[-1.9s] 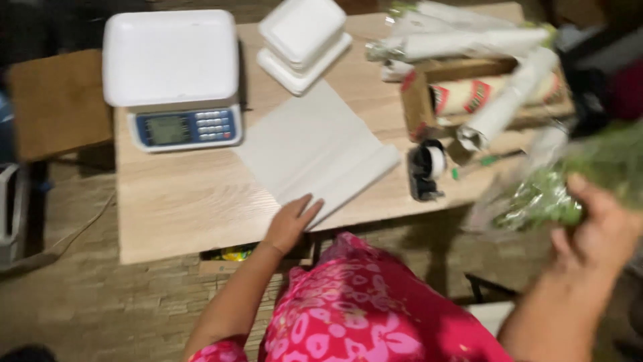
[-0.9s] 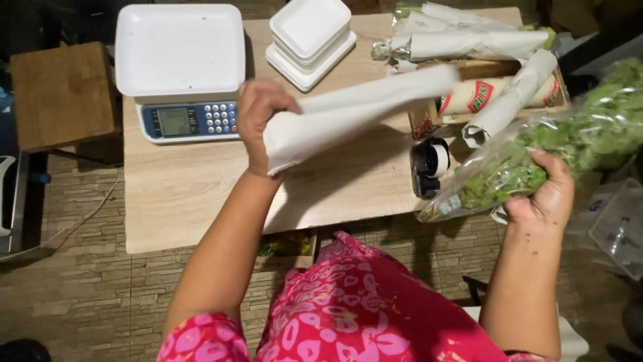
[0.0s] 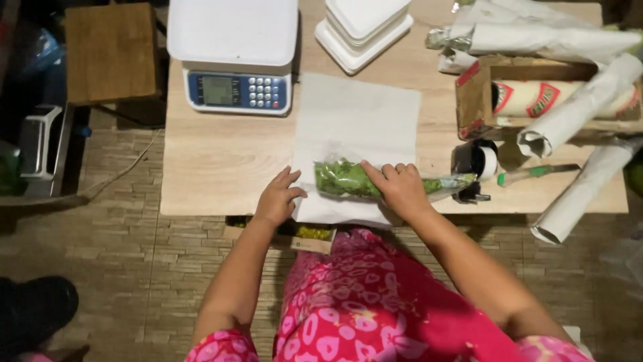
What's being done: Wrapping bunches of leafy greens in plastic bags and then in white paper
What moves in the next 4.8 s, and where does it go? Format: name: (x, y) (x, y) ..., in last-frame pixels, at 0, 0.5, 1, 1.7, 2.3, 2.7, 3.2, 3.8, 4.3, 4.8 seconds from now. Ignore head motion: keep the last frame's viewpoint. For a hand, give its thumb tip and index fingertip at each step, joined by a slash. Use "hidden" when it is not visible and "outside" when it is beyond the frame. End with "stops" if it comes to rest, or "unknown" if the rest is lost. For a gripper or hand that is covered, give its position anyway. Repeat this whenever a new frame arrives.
leafy greens in a clear plastic bag: (380, 182) (376, 180) (375, 191) (369, 190) (365, 182) (363, 182) (365, 182) (364, 181) (356, 170) (366, 184)
sheet of white wrapping paper: (356, 149) (355, 153) (356, 156) (361, 153) (358, 157) (358, 158) (360, 159) (361, 149) (369, 146) (366, 153)
left hand: (292, 198)/(304, 194) (327, 236)/(342, 223) (339, 229)/(342, 220) (351, 219)/(353, 214) (386, 240)/(390, 233) (397, 248)/(397, 245) (343, 247)/(361, 240) (353, 214)/(357, 210) (364, 170)/(366, 168) (357, 172)/(360, 173)
right hand: (383, 184)/(366, 163) (375, 181)/(360, 164) (371, 195)/(359, 176) (371, 197)/(357, 172) (365, 186)/(350, 163) (363, 183)/(348, 163) (362, 185)/(350, 164) (363, 187)/(351, 163) (371, 165)/(369, 164) (398, 186)/(399, 183)

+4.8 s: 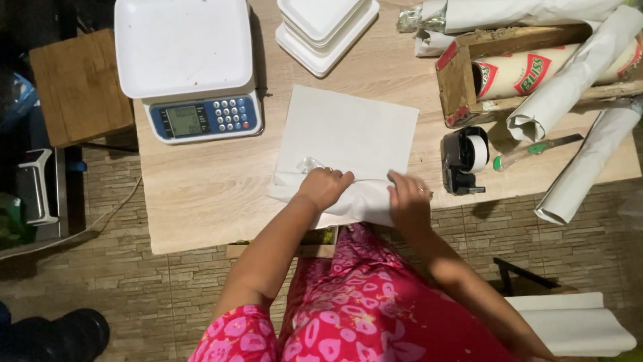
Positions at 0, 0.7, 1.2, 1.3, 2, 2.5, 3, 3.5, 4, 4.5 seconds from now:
leafy greens in a clear plastic bag: (352, 191) (347, 196) (344, 194) (344, 194) (341, 183) (343, 179) (343, 165) (344, 149) (344, 128) (332, 164)
sheet of white wrapping paper: (346, 159) (336, 166) (336, 162) (338, 165) (333, 161) (335, 154) (335, 145) (335, 136) (337, 123) (328, 154)
left hand: (341, 179)/(343, 180) (318, 183)/(314, 182) (337, 210)/(326, 188) (340, 208)/(325, 188) (333, 201)/(316, 177) (335, 197)/(333, 172) (338, 184)/(334, 157) (339, 156)/(335, 143) (340, 131)/(327, 124) (331, 156)/(326, 154)
right hand: (384, 189)/(385, 185) (346, 223)/(341, 190) (341, 216)/(349, 188) (343, 207)/(350, 185) (342, 198)/(359, 178) (342, 190)/(354, 169) (345, 171)/(349, 158) (345, 157)/(347, 139) (348, 144)/(345, 120) (339, 164)/(339, 147)

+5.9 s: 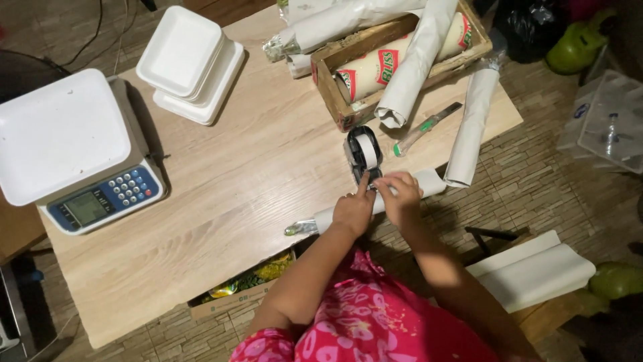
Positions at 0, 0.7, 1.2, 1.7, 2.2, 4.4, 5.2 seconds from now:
leafy greens in a clear plastic bag: (370, 204) (372, 216) (381, 225) (372, 226) (362, 245) (308, 249) (352, 199)
sheet of white wrapping paper: (380, 201) (387, 211) (388, 223) (384, 223) (378, 242) (317, 252) (365, 200)
left hand: (370, 215)/(368, 195) (379, 231)/(374, 212) (385, 247)/(380, 238) (375, 248)/(372, 228) (375, 257)/(374, 245) (336, 250)/(341, 250) (347, 205)/(350, 186)
right hand: (376, 186)/(378, 184) (415, 259)/(410, 265) (388, 230)/(387, 222) (395, 240)/(399, 245) (376, 193)/(376, 184) (356, 255)/(349, 252) (450, 218)/(426, 212)

